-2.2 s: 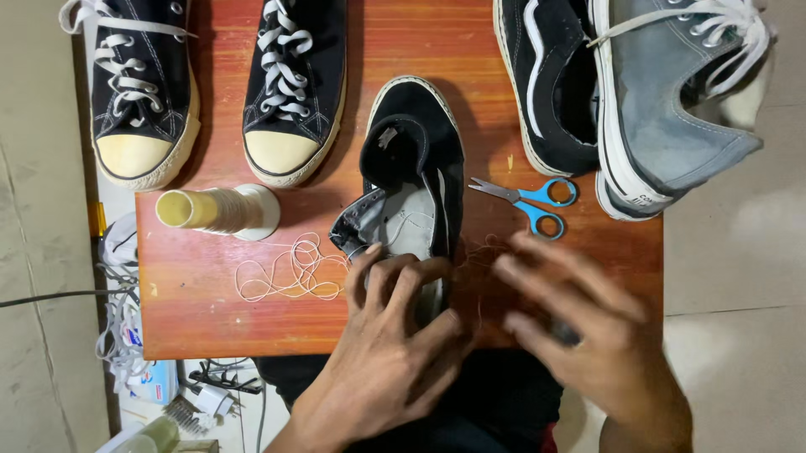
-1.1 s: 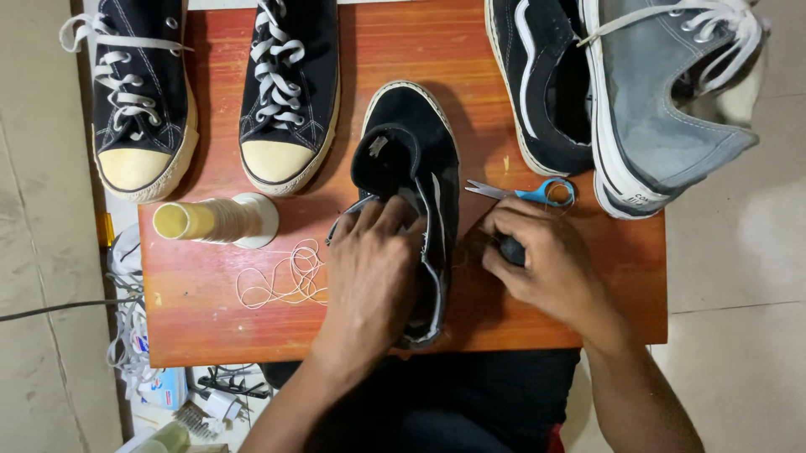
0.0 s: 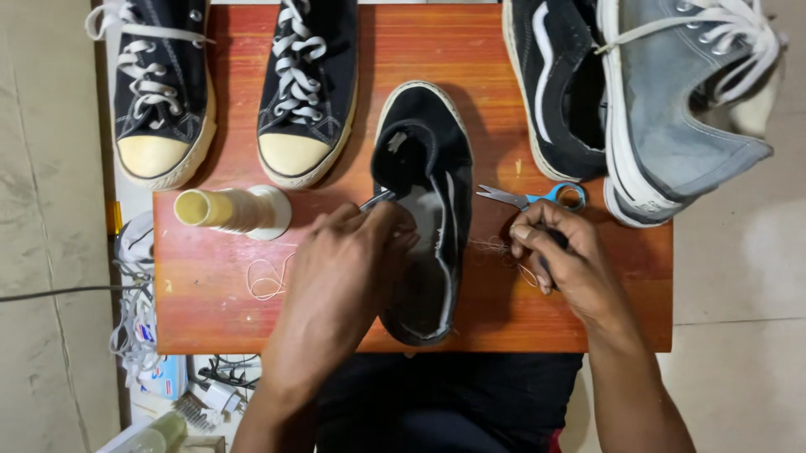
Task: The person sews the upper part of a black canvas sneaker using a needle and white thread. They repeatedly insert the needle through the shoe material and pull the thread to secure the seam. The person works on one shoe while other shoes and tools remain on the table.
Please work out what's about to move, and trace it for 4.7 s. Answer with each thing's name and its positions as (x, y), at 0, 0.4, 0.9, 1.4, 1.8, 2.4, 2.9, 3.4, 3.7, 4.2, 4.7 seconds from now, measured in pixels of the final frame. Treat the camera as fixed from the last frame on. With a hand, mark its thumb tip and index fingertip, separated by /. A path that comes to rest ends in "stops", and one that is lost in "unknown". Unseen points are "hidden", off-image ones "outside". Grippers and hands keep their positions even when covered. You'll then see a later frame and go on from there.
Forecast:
black sneaker with white side stripe: (422, 211) (422, 211) (422, 211) (422, 211) (422, 211) (422, 211) (420, 208) (422, 209) (422, 209) (414, 207) (396, 209)
black-handled sewing awl: (552, 242) (548, 251) (547, 241) (546, 242) (542, 245) (548, 257) (554, 278) (535, 264) (532, 267) (530, 260) (504, 253)
white sewing thread: (270, 277) (270, 274) (265, 278) (273, 280) (284, 274) (277, 281) (308, 267) (310, 257) (477, 242) (306, 266) (289, 262)
left hand: (407, 242)/(398, 235) (393, 295)/(377, 305) (368, 199)/(365, 232) (429, 251)/(385, 257) (412, 227)/(384, 260) (396, 229)/(373, 254) (425, 257)/(430, 237) (436, 288)/(392, 297) (391, 272)/(387, 226) (419, 262)/(434, 229) (394, 251)/(384, 252)
right hand: (519, 227)/(523, 240) (518, 227)/(517, 240) (514, 230)/(518, 242) (512, 231)/(518, 245) (510, 236)/(510, 242) (509, 246)/(508, 257) (511, 264)/(510, 254) (497, 252)/(503, 250) (492, 256)/(496, 249) (533, 236)/(499, 217) (473, 254)/(471, 239)

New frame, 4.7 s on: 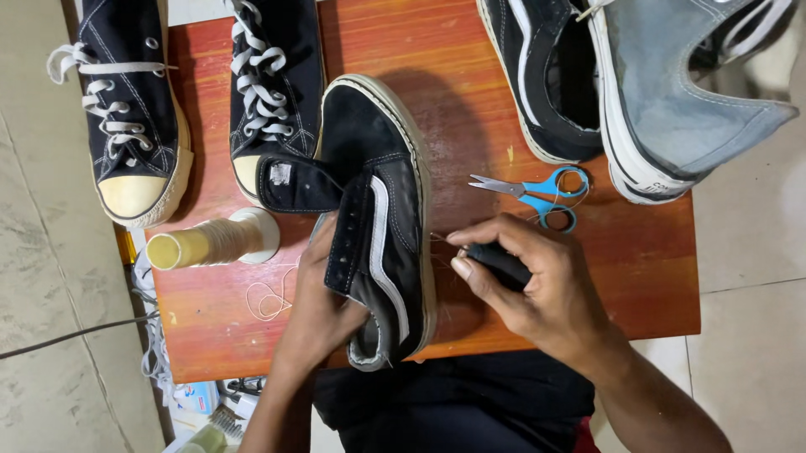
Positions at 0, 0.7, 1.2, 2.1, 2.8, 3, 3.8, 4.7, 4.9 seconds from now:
black sneaker with white side stripe: (375, 220) (372, 218) (390, 212) (402, 211) (409, 216) (409, 217) (408, 215) stops
black-handled sewing awl: (491, 258) (479, 254) (492, 239) (477, 228) (491, 226) stops
white sewing thread: (270, 297) (270, 297) (270, 297) (271, 280) (263, 286) (259, 286) (248, 296) (241, 297) (270, 293)
left hand: (377, 265)/(368, 267) (372, 259)/(357, 275) (404, 276)/(397, 251) (409, 237)/(417, 237) (368, 293)/(369, 294) (351, 329)/(343, 335) (395, 291)/(385, 293) (390, 257)/(403, 263) (409, 239)/(417, 234)
right hand: (458, 263)/(455, 245) (442, 254)/(440, 247) (462, 239)/(459, 236) (446, 239)/(454, 223) (469, 236)/(480, 235) (467, 235)/(480, 235) (465, 236)/(466, 234) (469, 237)/(470, 233) (467, 235)/(474, 232)

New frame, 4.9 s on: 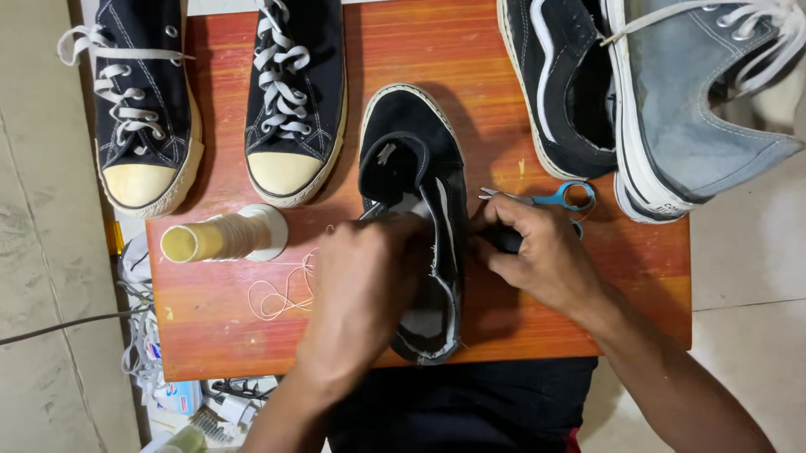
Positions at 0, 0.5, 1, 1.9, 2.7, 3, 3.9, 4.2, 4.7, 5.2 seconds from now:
black-handled sewing awl: (501, 238) (500, 237) (493, 243) (555, 246) (532, 281) (516, 251) (547, 277) (559, 238) (550, 240) (520, 264)
left hand: (421, 245)/(429, 240) (409, 266)/(420, 241) (414, 246)/(418, 242) (416, 259)/(411, 259) (410, 260)/(410, 253) (413, 261)/(406, 264) (406, 274)/(401, 270) (403, 276)/(401, 273) (402, 277)/(386, 275) (404, 280)/(383, 279)
right hand: (477, 244)/(484, 241) (467, 245)/(469, 234) (491, 253)/(489, 239) (522, 250)/(554, 244) (495, 300)/(517, 280) (492, 253)/(496, 251) (506, 236)/(496, 240) (512, 253)/(510, 246) (505, 247)/(510, 234) (488, 271)/(487, 274)

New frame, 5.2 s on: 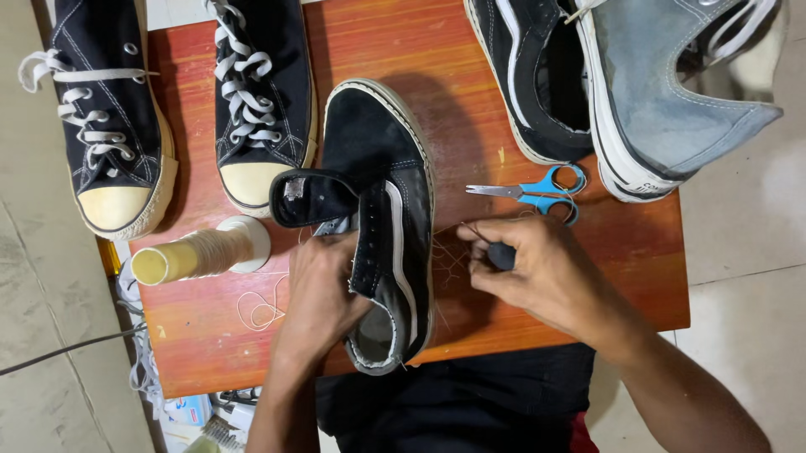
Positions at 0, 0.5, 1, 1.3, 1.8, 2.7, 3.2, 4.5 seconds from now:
black-handled sewing awl: (499, 253) (502, 248) (506, 247) (491, 249) (530, 259) (606, 337) (614, 249) (602, 272)
white sewing thread: (266, 303) (263, 303) (264, 303) (265, 303) (260, 304) (284, 302) (294, 299) (291, 296)
left hand: (386, 277)/(364, 278) (383, 277)/(366, 275) (385, 273)/(365, 276) (385, 271)/(368, 275) (381, 274)/(368, 275) (504, 294)/(514, 272) (488, 373)/(471, 357) (473, 342)/(474, 322)
right hand: (468, 262)/(466, 266) (467, 268)/(480, 267) (480, 255)/(467, 243) (475, 269)/(462, 251) (482, 290)/(503, 277) (574, 301)/(556, 315) (566, 234)/(568, 251) (557, 246)/(566, 254)

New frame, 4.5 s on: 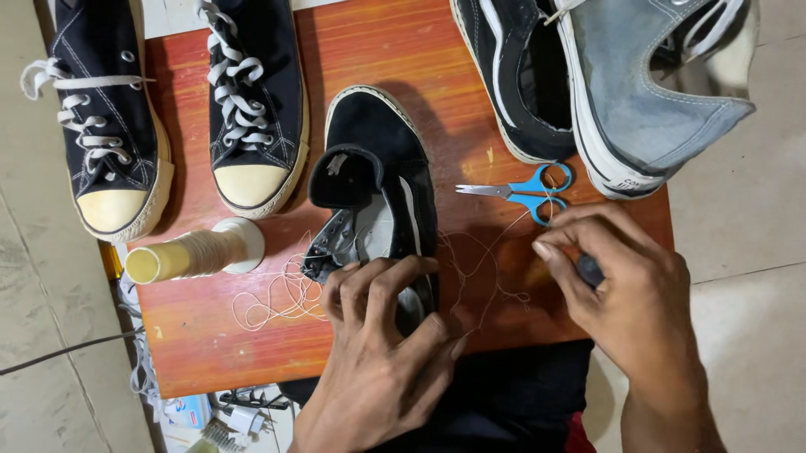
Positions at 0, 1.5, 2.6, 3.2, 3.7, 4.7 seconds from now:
black-handled sewing awl: (588, 269) (579, 265) (494, 248) (538, 262) (573, 244) (508, 247)
white sewing thread: (282, 296) (282, 296) (266, 298) (272, 295) (251, 308) (261, 300)
left hand: (461, 338)/(462, 318) (455, 338)/(458, 320) (380, 265)/(388, 255) (398, 256)/(401, 232) (383, 246)/(377, 219) (387, 248)/(389, 248)
right hand: (544, 244)/(553, 252) (533, 240)/(538, 241) (468, 236)/(457, 215) (504, 235)/(503, 245) (529, 226)/(562, 255) (489, 244)/(491, 235)

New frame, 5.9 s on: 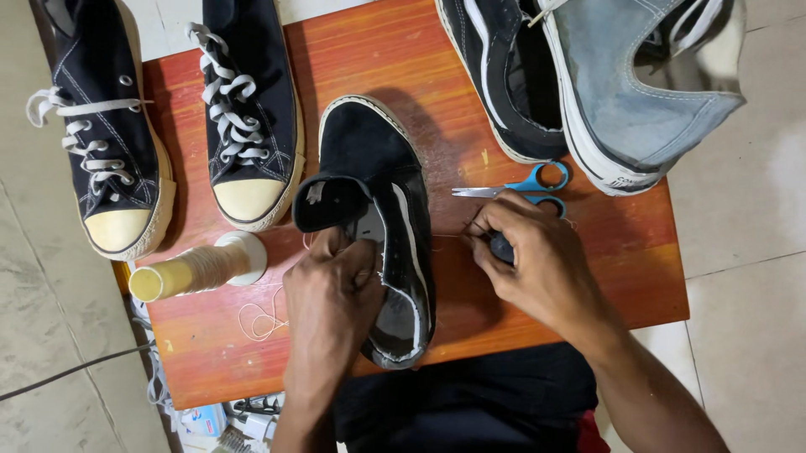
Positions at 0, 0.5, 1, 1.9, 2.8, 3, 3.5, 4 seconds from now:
black sneaker with white side stripe: (380, 229) (380, 230) (381, 230) (358, 232) (373, 227) stops
black-handled sewing awl: (500, 247) (506, 250) (500, 251) (469, 255) (479, 238) (479, 235) (469, 230) (471, 226)
white sewing thread: (262, 317) (261, 318) (271, 311) (258, 311) (258, 311) (258, 311) (258, 311) (241, 312)
left hand: (367, 267)/(355, 285) (380, 260)/(373, 258) (396, 280)/(397, 238) (354, 275)/(359, 245) (386, 288)/(383, 230) (380, 265)/(388, 245) (379, 250)/(392, 238) (372, 260)/(387, 251)
right hand: (477, 242)/(481, 240) (483, 240)/(486, 241) (479, 245)/(462, 215) (437, 254)/(426, 238) (452, 240)/(449, 234) (458, 239)/(449, 228) stops

